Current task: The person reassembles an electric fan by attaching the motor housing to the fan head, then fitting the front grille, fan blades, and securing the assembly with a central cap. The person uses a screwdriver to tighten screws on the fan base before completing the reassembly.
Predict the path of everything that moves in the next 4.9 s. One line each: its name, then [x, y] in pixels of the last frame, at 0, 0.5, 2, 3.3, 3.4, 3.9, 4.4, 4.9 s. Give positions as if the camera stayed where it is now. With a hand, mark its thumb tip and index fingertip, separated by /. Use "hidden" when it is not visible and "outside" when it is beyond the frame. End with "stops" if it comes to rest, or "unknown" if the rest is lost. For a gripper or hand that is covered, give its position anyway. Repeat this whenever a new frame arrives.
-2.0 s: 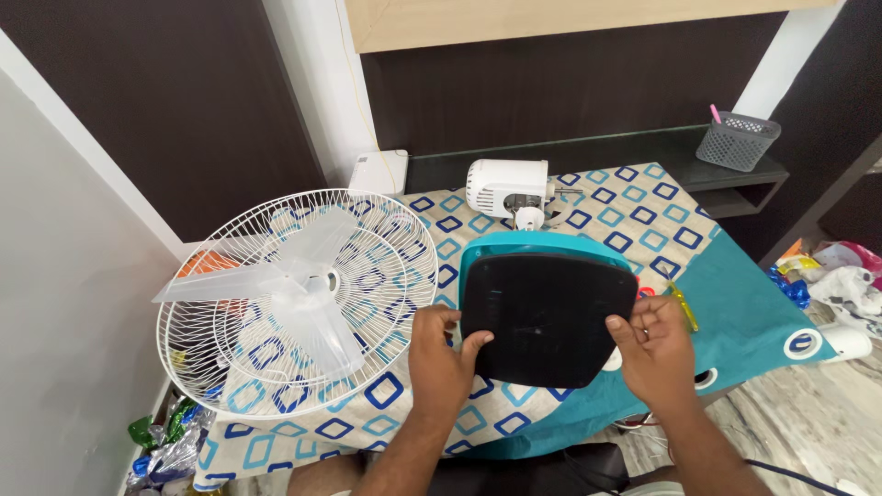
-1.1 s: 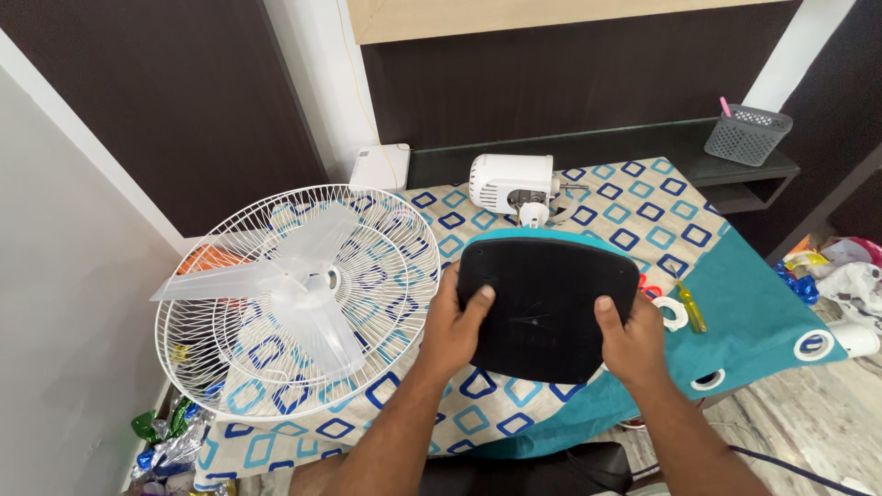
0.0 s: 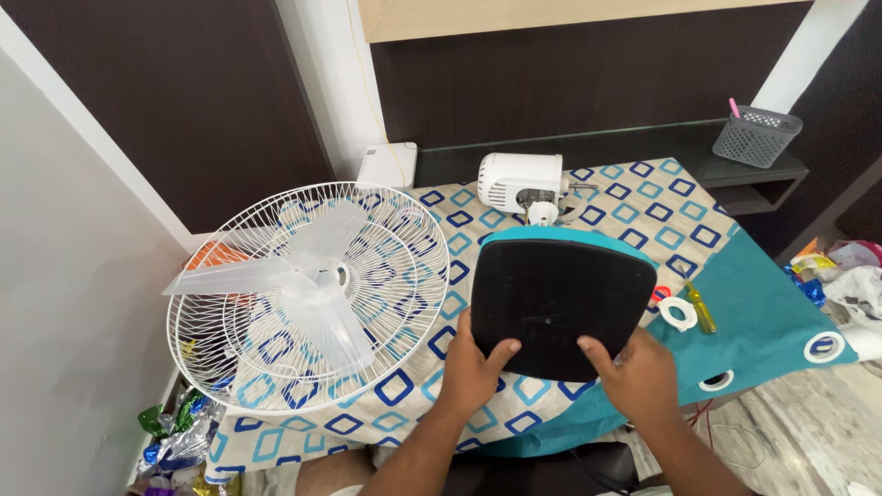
left hand: [520, 339]/[488, 304] [516, 352]/[498, 312] [548, 407]/[552, 395] [502, 265]/[493, 256] [501, 264]/[494, 256] [496, 262]/[489, 258] [500, 262]/[489, 257] [500, 259]/[485, 251]
right hand: [581, 341]/[601, 336] [574, 363]/[606, 375] [574, 350]/[526, 369] [575, 347]/[541, 363] [576, 350]/[544, 365] [580, 354]/[563, 372] [614, 343]/[633, 341] [604, 334]/[622, 309]

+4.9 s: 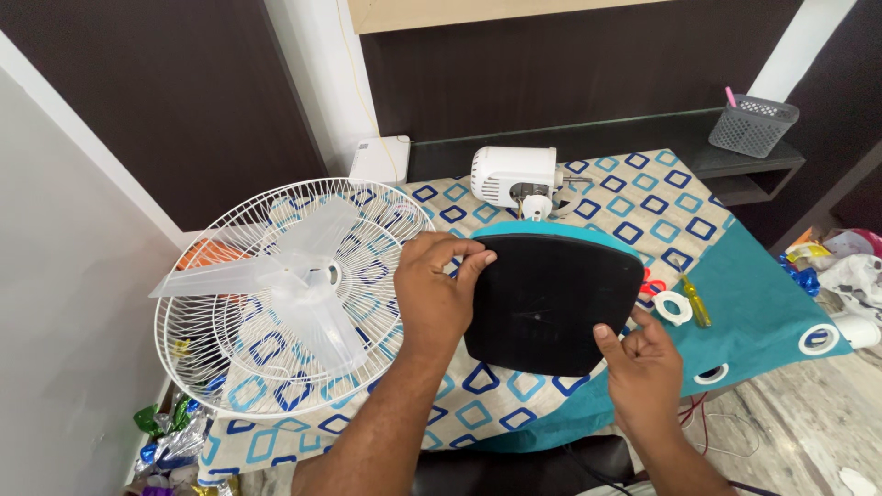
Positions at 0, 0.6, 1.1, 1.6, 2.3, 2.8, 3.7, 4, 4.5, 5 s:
small silver screw: hidden hidden hidden hidden hidden [519, 404] [476, 363] [475, 358] [476, 358] hidden
left hand: [493, 255]/[477, 247] [494, 249]/[494, 223] [489, 250]/[487, 215] [489, 249]/[484, 222] [497, 363]/[490, 344] [514, 413]/[513, 389] [468, 363]/[475, 358] [472, 357]/[463, 348] [478, 361]/[460, 337] [477, 358]/[459, 321]
right hand: [599, 329]/[618, 303] [599, 326]/[613, 302] [598, 325]/[612, 303] [598, 326]/[610, 305] [606, 359]/[574, 380] [573, 347]/[496, 373] [540, 367]/[521, 382] [543, 368]/[524, 384] [544, 372]/[526, 387] [561, 372]/[564, 386]

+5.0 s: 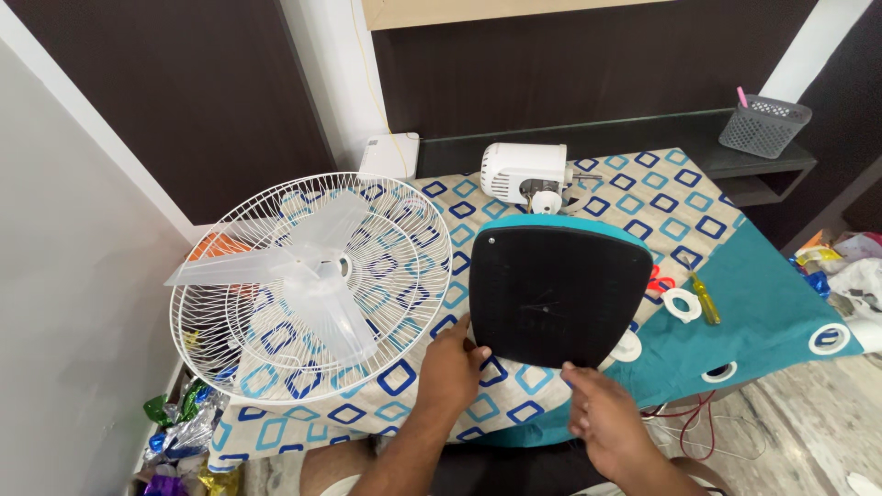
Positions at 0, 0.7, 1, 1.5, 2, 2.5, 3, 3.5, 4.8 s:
small silver screw: hidden hidden hidden hidden hidden hidden [572, 360] [590, 350] hidden
left hand: [485, 352]/[467, 316] [490, 348]/[479, 302] [488, 349]/[475, 311] [488, 359]/[473, 299] [547, 406]/[549, 387] [575, 414]/[571, 403] [570, 373]/[563, 362] [587, 357]/[586, 343] [506, 330]/[486, 284]
right hand: [568, 368]/[570, 382] [586, 356]/[591, 364] [587, 355]/[591, 365] [603, 355]/[600, 375] [625, 337]/[537, 353] [635, 342]/[547, 356] [585, 367]/[567, 365] [597, 348]/[585, 345] [636, 257]/[641, 260]

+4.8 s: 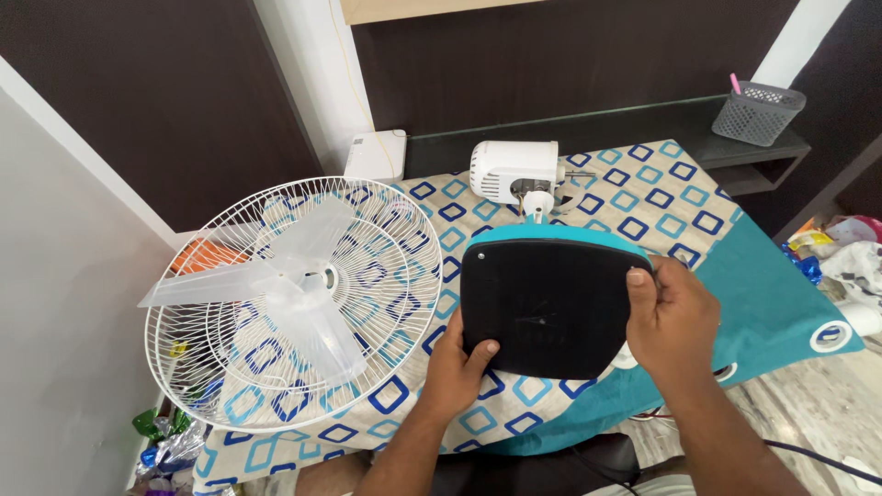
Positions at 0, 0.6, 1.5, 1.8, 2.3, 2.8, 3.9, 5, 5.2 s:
left hand: [499, 342]/[477, 294] [502, 342]/[478, 292] [499, 347]/[481, 297] [496, 359]/[473, 299] [486, 361]/[474, 314] [487, 363]/[477, 321] stops
right hand: [631, 265]/[637, 267] [628, 266]/[637, 279] [655, 280]/[643, 278] [662, 321]/[631, 331] [600, 405]/[585, 393] [602, 393]/[594, 415] [592, 378]/[599, 374] [594, 374]/[598, 356] [590, 374]/[593, 361]

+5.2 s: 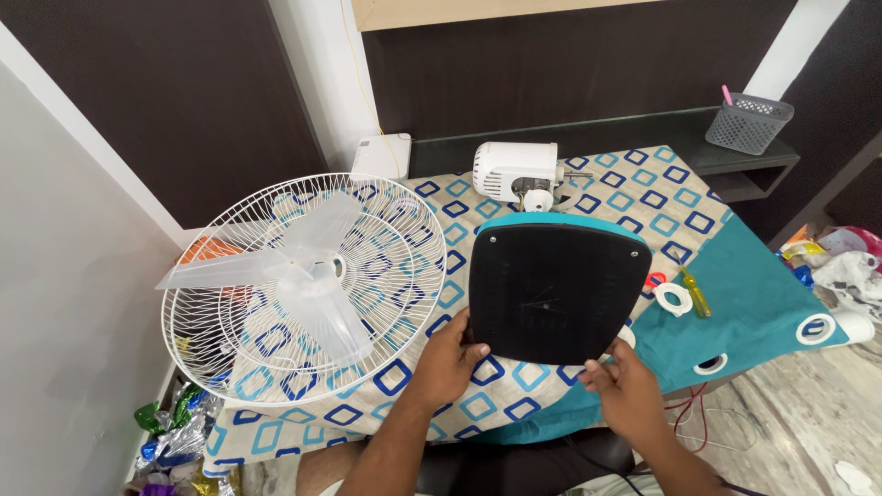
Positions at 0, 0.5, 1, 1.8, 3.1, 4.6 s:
yellow-handled screwdriver: [690, 284] [690, 284] [699, 302] [509, 383] [508, 394] [500, 387]
right hand: [588, 361]/[591, 349] [696, 327]/[714, 303] [692, 319]/[706, 328] [516, 416]/[512, 394] [507, 391]/[507, 407] [509, 374]/[495, 393]

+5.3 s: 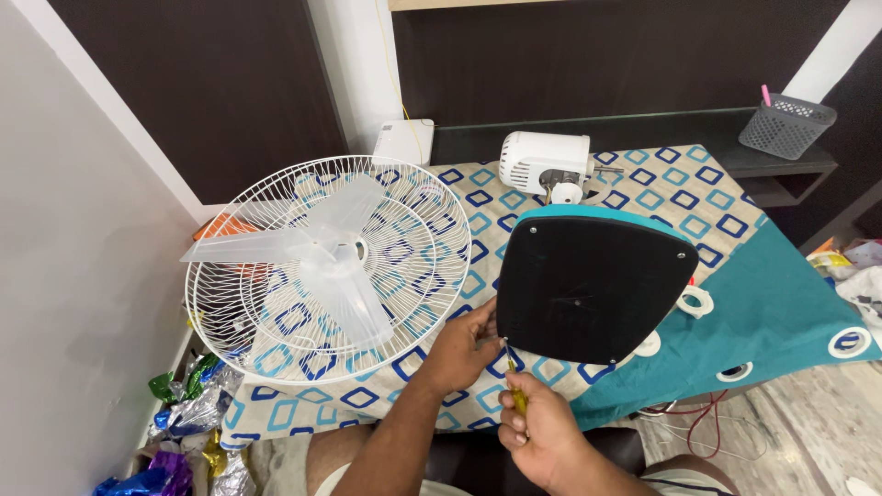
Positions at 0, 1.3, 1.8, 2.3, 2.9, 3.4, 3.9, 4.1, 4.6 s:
fan body with teal base and white motor: [568, 209] [568, 209] [569, 210] [570, 210] [568, 210] [566, 208] [581, 206] [583, 191] [588, 188]
yellow-handled screwdriver: [515, 384] [612, 414] [612, 412] [611, 411] [611, 410] [609, 406] [652, 372] [668, 345] [667, 331]
left hand: [501, 345]/[507, 289] [502, 347]/[501, 293] [504, 346]/[502, 295] [508, 345]/[505, 290] [506, 343]/[506, 296] [504, 344]/[505, 295] [552, 294]/[536, 263] [646, 279]/[655, 220] [660, 259]/[650, 218]
right hand: [512, 373]/[513, 388] [620, 409]/[597, 417] [621, 407]/[596, 415] [619, 407]/[595, 413] [623, 404]/[597, 420] [623, 402]/[593, 412] [664, 370]/[640, 364] [685, 337]/[649, 330] [685, 321]/[646, 316]

